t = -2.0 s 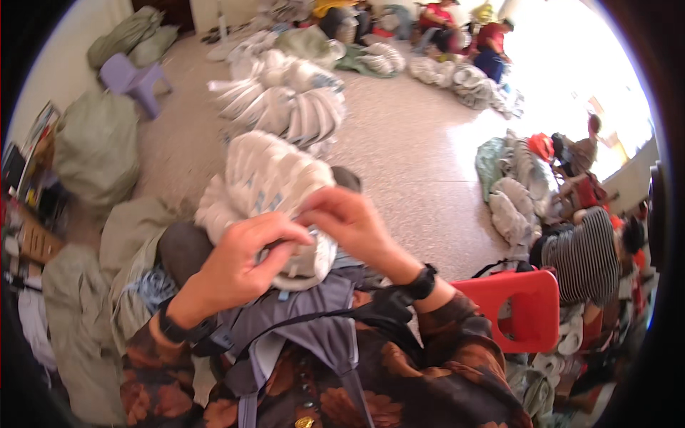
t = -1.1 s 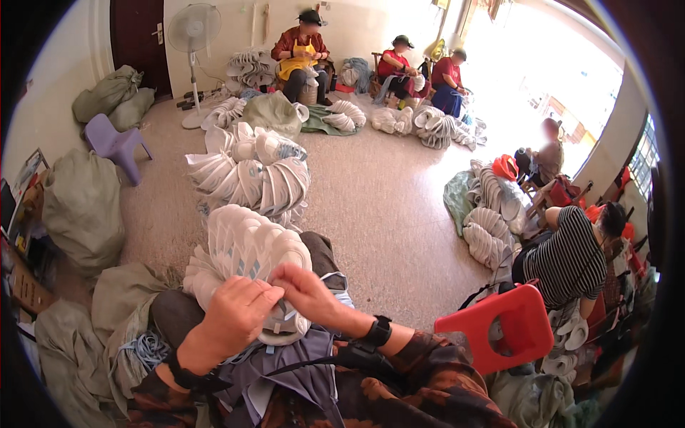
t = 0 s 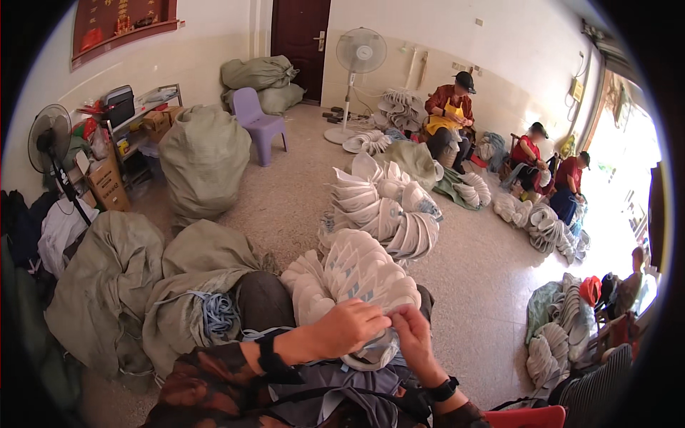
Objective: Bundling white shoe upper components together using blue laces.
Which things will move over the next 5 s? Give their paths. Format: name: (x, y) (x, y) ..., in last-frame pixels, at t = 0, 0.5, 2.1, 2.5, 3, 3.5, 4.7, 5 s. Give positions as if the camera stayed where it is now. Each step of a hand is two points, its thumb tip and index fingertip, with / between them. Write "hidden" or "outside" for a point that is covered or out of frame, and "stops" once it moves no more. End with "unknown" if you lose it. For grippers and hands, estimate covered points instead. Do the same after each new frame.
light blue shoelace: (387, 325) (382, 325) (380, 322) (383, 326) (387, 324) (387, 326) (454, 293) (447, 281)
left hand: (378, 331)/(388, 322) (361, 318)/(366, 314) (369, 331)/(371, 322) (372, 329)/(373, 322) (382, 325)/(385, 320) (380, 325)/(385, 318) (418, 337)/(425, 288) (445, 293)/(452, 297)
right hand: (395, 316)/(390, 313) (403, 334)/(399, 332) (379, 336)/(377, 331) (388, 334)/(386, 332) (388, 330)/(383, 331) (387, 332)/(381, 331) (479, 269)/(465, 266) (447, 284)/(436, 280)

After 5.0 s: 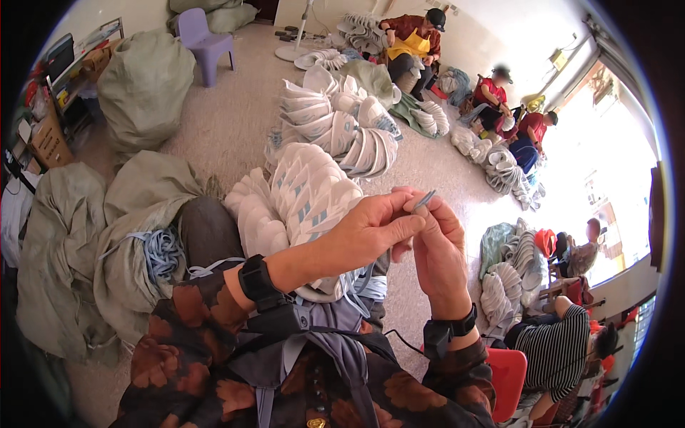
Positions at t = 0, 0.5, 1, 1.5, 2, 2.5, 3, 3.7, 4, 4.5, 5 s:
stack of white shoe uppers: (308, 201) (308, 201) (319, 215) (317, 217) (313, 215) (313, 215) (304, 214) (305, 214) (307, 214) (315, 214) (314, 216)
light blue shoelace: (422, 203) (430, 239) (367, 255) (362, 339) (378, 301) (350, 258) (335, 254) (341, 262) (343, 252) stops
left hand: (420, 218)/(427, 224) (369, 264)/(361, 274) (367, 259)/(358, 273) (373, 356)/(357, 364) (366, 308)/(356, 304) (363, 305)/(350, 305) (362, 308)/(352, 305) (363, 308)/(354, 304) (357, 294)/(345, 293) (353, 293)/(341, 293) (350, 292)/(338, 289)
right hand: (422, 208)/(408, 202) (531, 199)/(524, 191) (372, 224)/(374, 222) (372, 219)/(378, 216) (401, 306)/(392, 314) (367, 244)/(366, 241) (345, 249)/(350, 245) (346, 224)/(348, 221) (355, 241)/(355, 234) (351, 248)/(353, 244) (363, 238)/(361, 230)

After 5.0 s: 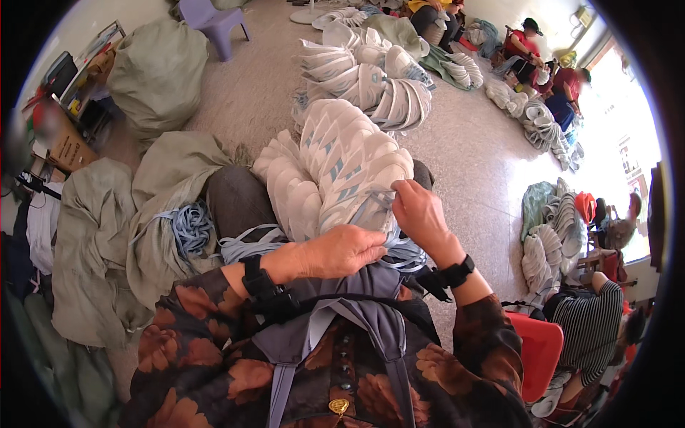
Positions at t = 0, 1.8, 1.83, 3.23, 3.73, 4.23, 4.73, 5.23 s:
light blue shoelace: (377, 210) (371, 213) (371, 213) (375, 229) (376, 227) (379, 220) stops
left hand: (385, 255)/(373, 253) (383, 269)/(372, 266) (382, 266)/(371, 262) (369, 250)/(359, 251) (370, 246)/(359, 248) (372, 238)/(364, 249) (364, 240)/(363, 233) (357, 239)/(356, 232)
right hand: (398, 194)/(396, 185) (388, 200)/(390, 198) (387, 200)/(390, 198) (375, 196)/(377, 196) (376, 193)/(379, 191) (384, 199)/(388, 201) (381, 194)/(383, 191) (387, 189)/(389, 189)

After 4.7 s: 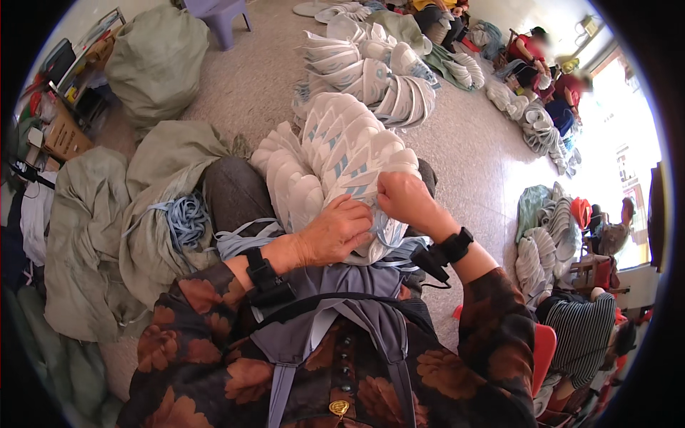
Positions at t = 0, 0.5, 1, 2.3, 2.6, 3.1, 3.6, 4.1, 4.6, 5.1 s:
left hand: (368, 237)/(366, 230) (361, 235)/(359, 228) (359, 237)/(361, 230) (362, 227)/(362, 230) (362, 227)/(356, 232) (361, 217)/(358, 230) (361, 249)/(360, 275) (373, 268)/(365, 286) (369, 256)/(363, 260) (358, 239)/(359, 231)
right hand: (385, 191)/(387, 189) (392, 186)/(394, 186) (399, 211)/(401, 206) (387, 195)/(389, 195) (384, 189)/(388, 190) (412, 161)/(421, 149) (387, 155)/(395, 151) (409, 182)/(414, 174) (388, 209)/(392, 204) (389, 215)/(396, 212)

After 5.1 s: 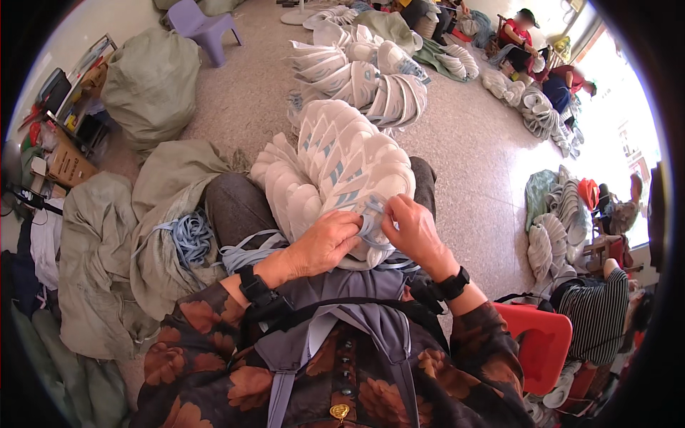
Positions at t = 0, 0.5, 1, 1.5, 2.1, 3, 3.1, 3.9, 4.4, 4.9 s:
stack of white shoe uppers: (342, 175) (344, 176) (340, 172) (336, 174) (341, 176) (342, 209) (343, 200) (337, 175) stops
light blue shoelace: (371, 219) (371, 221) (367, 213) (365, 226) (369, 190) (462, 157) (469, 144) (338, 136) (327, 156) (304, 158)
left hand: (357, 245)/(358, 237) (356, 241)/(358, 235) (351, 223)/(359, 251) (362, 258)/(370, 273) (359, 186)/(371, 209) (548, 37)/(528, 109) (558, 24)/(533, 87) outside/(332, 17) (313, 34)/(331, 46) (276, 33)/(294, 36)
right hand: (387, 217)/(394, 214) (389, 225)/(395, 220) (383, 190)/(392, 198) (390, 212)/(388, 201) (372, 238)/(383, 201) (388, 199)/(383, 155) (392, 191)/(384, 142) (378, 257)/(370, 257) (359, 287)/(350, 287) (360, 287)/(353, 289)

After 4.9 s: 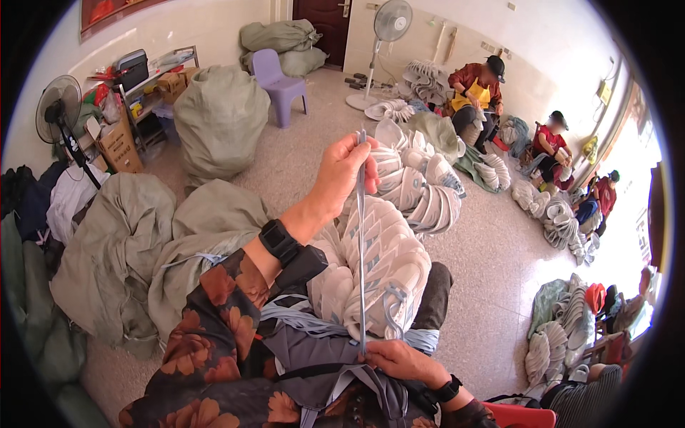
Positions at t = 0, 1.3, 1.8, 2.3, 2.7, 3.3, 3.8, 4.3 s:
light blue shoelace: (362, 246) (283, 280) (392, 291) (389, 293) (392, 293) (395, 293) (400, 294) (401, 295)
left hand: (369, 143)/(379, 149) (219, 150)/(232, 149) (382, 284)/(384, 284) (377, 291)/(377, 290) (378, 288)/(380, 287) (389, 283)/(391, 280) stops
right hand: (372, 358)/(364, 359) (412, 313)/(410, 303) (405, 304)/(408, 300) (406, 299)/(408, 298) (408, 298)/(410, 304) (407, 304)/(407, 303) (409, 294)/(410, 291) (409, 294)/(410, 292)

